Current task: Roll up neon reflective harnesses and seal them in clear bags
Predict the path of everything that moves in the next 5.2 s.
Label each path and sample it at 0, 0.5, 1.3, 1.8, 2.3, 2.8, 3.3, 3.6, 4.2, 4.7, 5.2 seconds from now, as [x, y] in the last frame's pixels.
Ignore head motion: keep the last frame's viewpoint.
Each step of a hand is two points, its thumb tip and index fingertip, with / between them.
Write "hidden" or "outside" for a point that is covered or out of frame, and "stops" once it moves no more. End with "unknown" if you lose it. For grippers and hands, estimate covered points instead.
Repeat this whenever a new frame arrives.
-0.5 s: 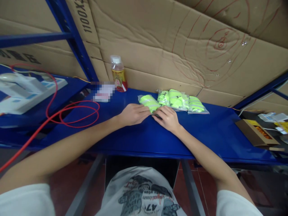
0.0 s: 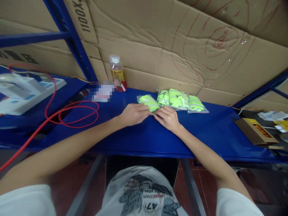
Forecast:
clear zip bag with neon reflective harness: [149, 104] [149, 104] [151, 121] [151, 121] [152, 125] [152, 128] [151, 133] [151, 134] [150, 137] [148, 132] [149, 133]
left hand: [150, 114]/[150, 114] [149, 112]/[150, 112] [150, 104]/[146, 102] [151, 103]/[149, 103] [152, 107]/[148, 108] [153, 109]/[149, 110] [155, 113]/[153, 114] [155, 114]/[153, 116] [155, 117]/[153, 118] [154, 112]/[152, 113] [154, 114]/[151, 115]
right hand: [154, 115]/[155, 114] [157, 113]/[156, 113] [164, 106]/[163, 107] [165, 105]/[164, 107] [162, 108]/[162, 110] [159, 111]/[160, 114] [156, 115]/[157, 116] [155, 116]/[156, 116] [154, 119]/[155, 119] [156, 113]/[157, 115] [155, 115]/[156, 116]

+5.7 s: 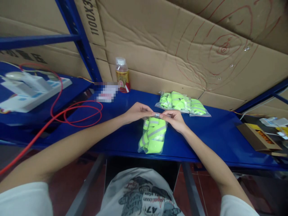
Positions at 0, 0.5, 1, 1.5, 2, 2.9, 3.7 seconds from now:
clear zip bag with neon reflective harness: [153, 134] [155, 136] [155, 136] [157, 140] [154, 136] [152, 140] [151, 100]
left hand: [157, 115]/[154, 115] [158, 115]/[154, 116] [158, 116]/[156, 117] [159, 118]/[153, 121] [157, 115]/[152, 116] [155, 121]/[153, 122] [150, 109]/[148, 98]
right hand: [159, 117]/[160, 118] [159, 117]/[160, 118] [158, 117]/[159, 118] [158, 120]/[158, 120] [159, 117]/[159, 119] [156, 121]/[157, 123] [163, 111]/[167, 96]

